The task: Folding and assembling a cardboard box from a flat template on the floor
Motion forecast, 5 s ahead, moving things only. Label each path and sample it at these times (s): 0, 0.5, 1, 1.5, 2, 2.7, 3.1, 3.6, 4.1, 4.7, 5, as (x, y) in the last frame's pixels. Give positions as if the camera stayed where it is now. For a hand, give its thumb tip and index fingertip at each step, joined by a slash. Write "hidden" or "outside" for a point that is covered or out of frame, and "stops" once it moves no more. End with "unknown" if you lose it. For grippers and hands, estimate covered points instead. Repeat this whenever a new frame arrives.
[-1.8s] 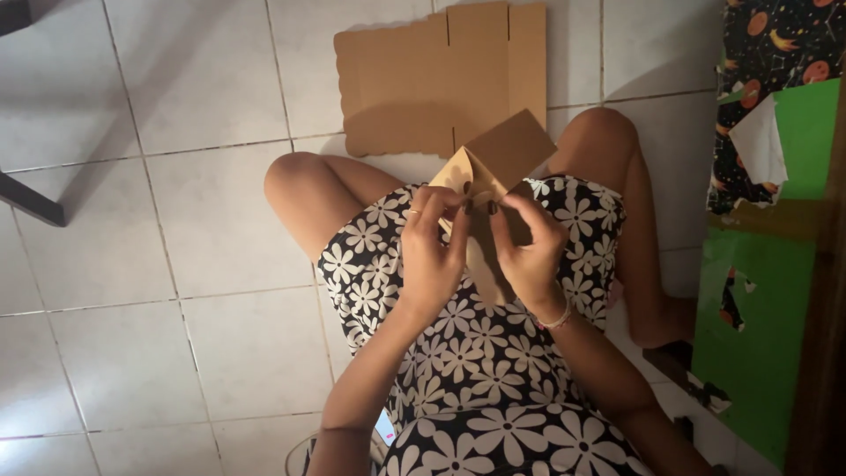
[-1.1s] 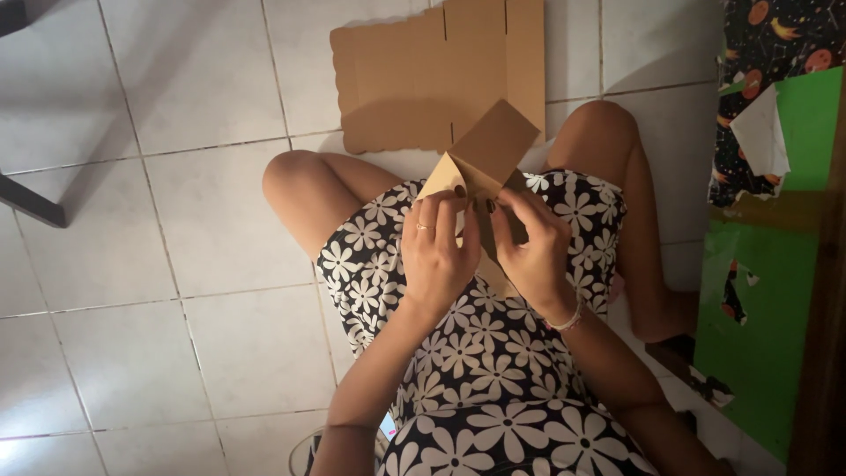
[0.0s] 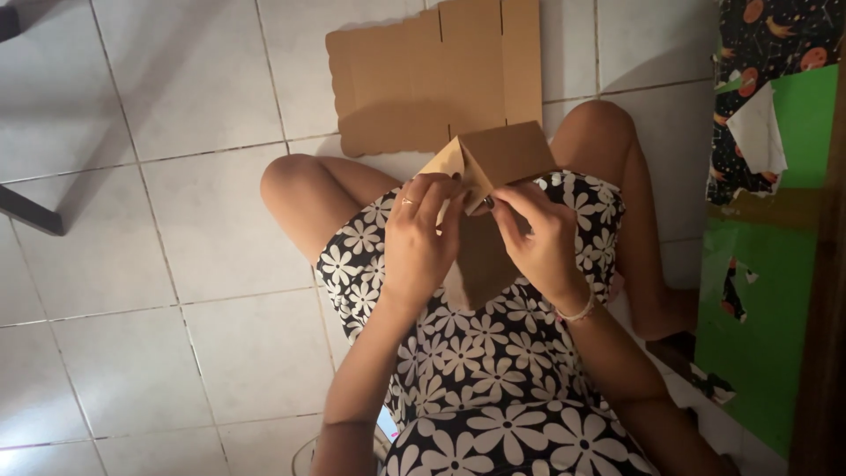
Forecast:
brown folded cardboard box: (486, 198) (511, 198) (532, 207) (524, 207) (507, 204) (500, 216) (501, 218) (490, 227) (497, 203) (511, 193) (525, 161)
left hand: (457, 192)/(457, 192) (489, 209)/(458, 185) (471, 208)/(468, 152) (461, 219)/(472, 176) (455, 228)/(471, 218) (477, 242)/(468, 237) (463, 244)/(467, 240) (465, 228)/(462, 217) (487, 221)/(479, 208) (496, 254)/(491, 230) (500, 220)/(500, 209)
right hand: (498, 200)/(491, 193) (493, 202)/(494, 199) (481, 204)/(480, 202) (480, 213)/(477, 211) (478, 229)/(476, 224) (474, 238)/(472, 235) (471, 243)/(469, 234) (480, 236)/(475, 228) (478, 251)/(481, 232) (491, 260)/(498, 244) (495, 240)/(500, 225)

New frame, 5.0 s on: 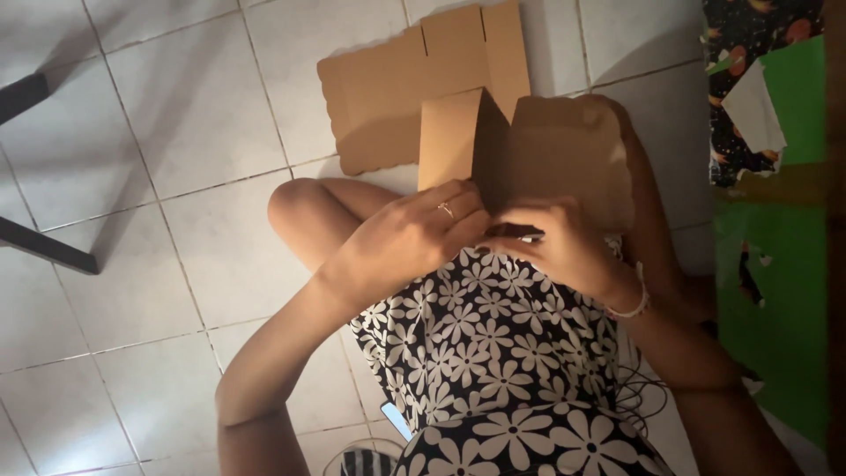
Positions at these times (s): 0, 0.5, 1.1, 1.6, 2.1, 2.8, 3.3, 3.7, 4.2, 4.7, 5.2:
brown folded cardboard box: (502, 165) (514, 142) (533, 149) (495, 170) (519, 132) (489, 143) (483, 159) (488, 159) (468, 157) (450, 166) (451, 155)
left hand: (481, 226)/(480, 215) (471, 188)/(467, 193) (485, 209)/(481, 208) (481, 236)/(472, 220) (487, 227)/(485, 222) (455, 233)/(348, 164) (434, 213)/(369, 162) (452, 211)/(376, 157) (435, 189)/(359, 142) (443, 217)/(388, 135) (480, 217)/(410, 144)
right hand: (483, 244)/(488, 229) (484, 222)/(490, 208) (494, 238)/(502, 233) (498, 239)/(499, 227) (504, 232)/(500, 221) (485, 257)/(476, 259) (531, 274)/(568, 230) (509, 233)/(587, 148) (529, 213)/(533, 167) (500, 226)/(481, 168) (518, 231)/(501, 151)

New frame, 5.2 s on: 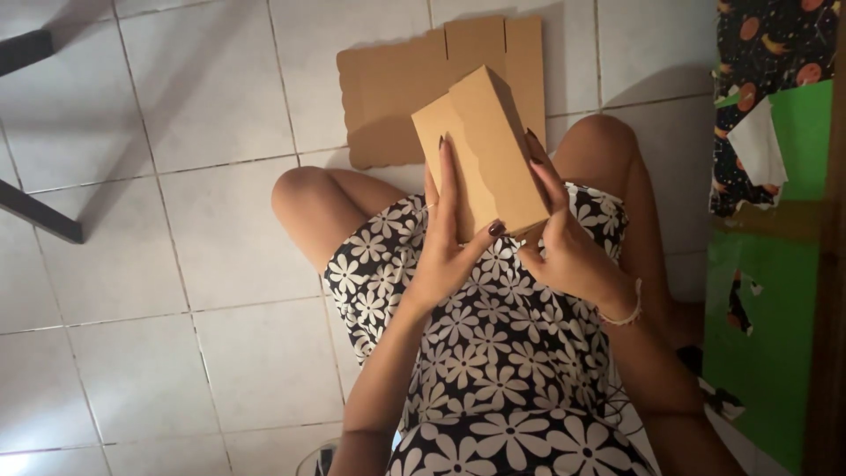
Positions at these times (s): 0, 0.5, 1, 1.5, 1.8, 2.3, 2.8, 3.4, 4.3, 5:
brown folded cardboard box: (478, 156) (474, 156) (468, 165) (471, 173) (467, 169) (450, 158) (497, 124) outside outside outside
left hand: (501, 220)/(441, 141) (487, 225)/(443, 140) (466, 205)/(391, 146) (435, 184)/(415, 148) (438, 181)/(415, 141) (426, 183)/(392, 141) (450, 173)/(421, 123) (344, 173)/(326, 170) (341, 152)/(326, 148) (339, 162)/(326, 158)
right hand: (534, 238)/(530, 157) (524, 239)/(513, 161) (473, 263)/(463, 201) (481, 249)/(475, 187) (484, 230)/(481, 190) (490, 213)/(477, 185) (506, 182)/(485, 162) outside outside (514, 102)/(551, 83)

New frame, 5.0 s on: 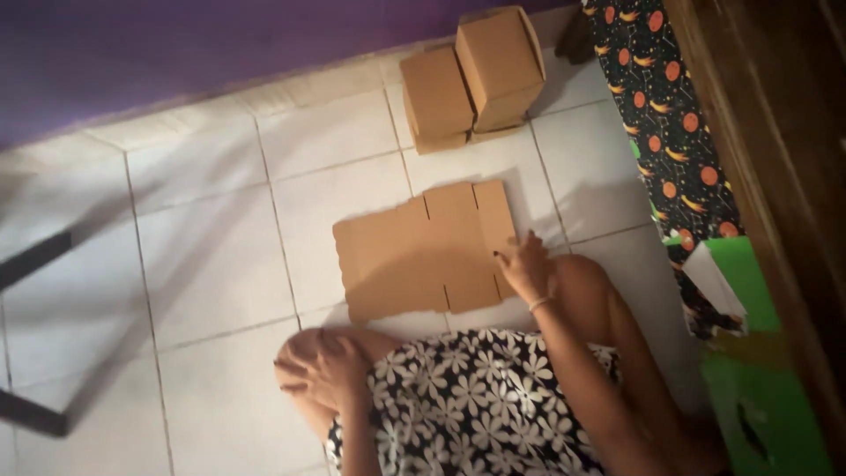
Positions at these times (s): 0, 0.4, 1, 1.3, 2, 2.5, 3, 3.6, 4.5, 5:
brown cardboard box template: (426, 255) (426, 255) (429, 271) (431, 266) (445, 268) (457, 326) (460, 300) (439, 324) (430, 353) (502, 434)
left hand: (338, 340)/(325, 336) (342, 344)/(317, 336) (372, 309)/(338, 303) (371, 308)/(342, 303) (361, 333)/(354, 325) (411, 345)/(362, 327) (456, 367)/(431, 347) (446, 368)/(412, 347) (418, 371)/(366, 346) (456, 417)/(440, 393)
right hand: (490, 252)/(519, 232) (502, 264)/(533, 246) (511, 261)/(518, 250) (501, 263)/(525, 238) (539, 270)/(551, 251) (530, 358)/(536, 340) (512, 343)/(537, 315) (470, 346)/(467, 329) (484, 365)/(467, 353) (526, 371)/(512, 380)

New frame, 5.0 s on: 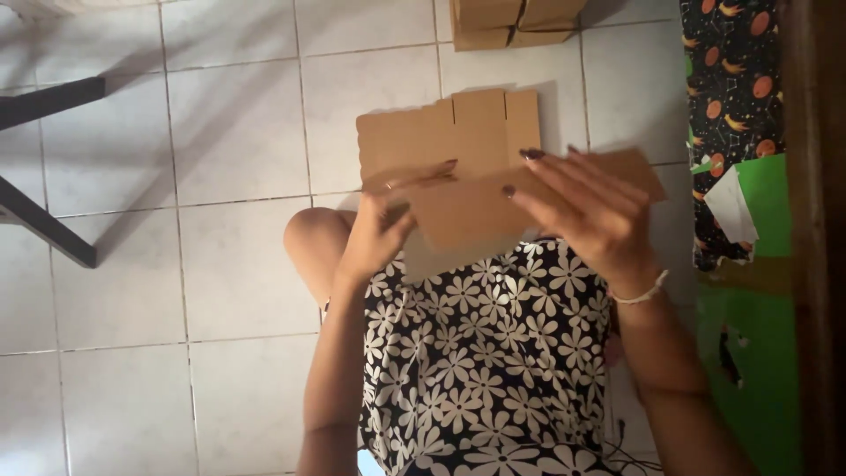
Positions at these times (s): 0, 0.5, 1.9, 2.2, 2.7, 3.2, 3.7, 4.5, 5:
brown cardboard box template: (496, 212) (475, 234) (465, 232) (464, 231) (470, 227) (456, 210) (463, 211) (471, 216) (471, 212)
left hand: (455, 215)/(445, 191) (427, 238)/(414, 254) (472, 213)/(425, 170) (450, 214)/(420, 189) (456, 206)/(424, 191) (426, 197)/(429, 215) (454, 225)/(461, 236) (435, 215)/(447, 242) (429, 215)/(427, 193)
right hand: (528, 191)/(514, 190) (512, 235)/(515, 177) (479, 231)/(469, 187) (469, 257)/(469, 184) (519, 218)/(489, 184) (472, 229)/(482, 175) (520, 208)/(537, 184) (520, 203)/(520, 236) (532, 201)/(502, 199)

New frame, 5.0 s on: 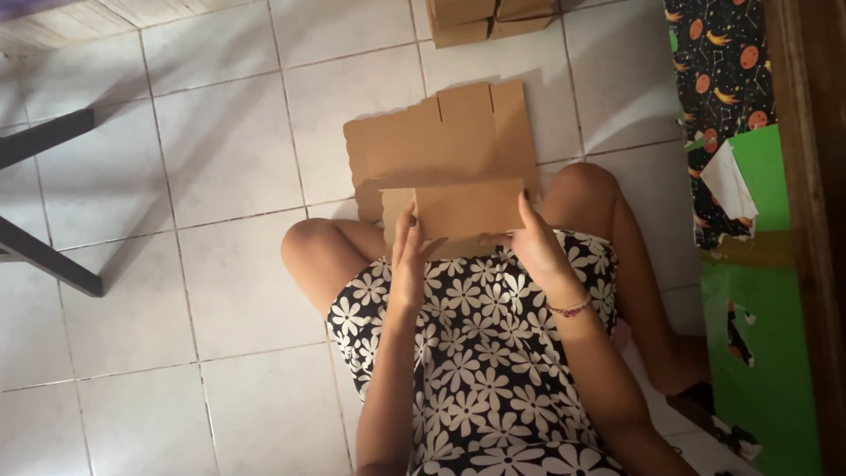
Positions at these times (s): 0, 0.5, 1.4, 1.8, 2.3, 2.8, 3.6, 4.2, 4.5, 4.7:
brown cardboard box template: (459, 214) (463, 210) (464, 193) (490, 190) (506, 179) (504, 197) (498, 228) (422, 152) (424, 170) (429, 168)
left hand: (415, 222)/(413, 199) (400, 213)/(374, 187) (443, 189)/(397, 145) (443, 188)/(441, 182) (471, 200)/(462, 169) (491, 214)/(456, 202) (462, 207)/(450, 209) (377, 208)/(373, 193) (411, 224)/(368, 207) (418, 217)/(384, 197)
right hand: (519, 197)/(491, 198) (536, 202)/(542, 180) (543, 160)/(545, 157) (559, 133)/(562, 135) (551, 148)/(555, 148) (539, 164)/(552, 163) (497, 152)/(511, 115) (502, 157)/(527, 111) (493, 155)/(525, 141) (492, 166)/(504, 178)

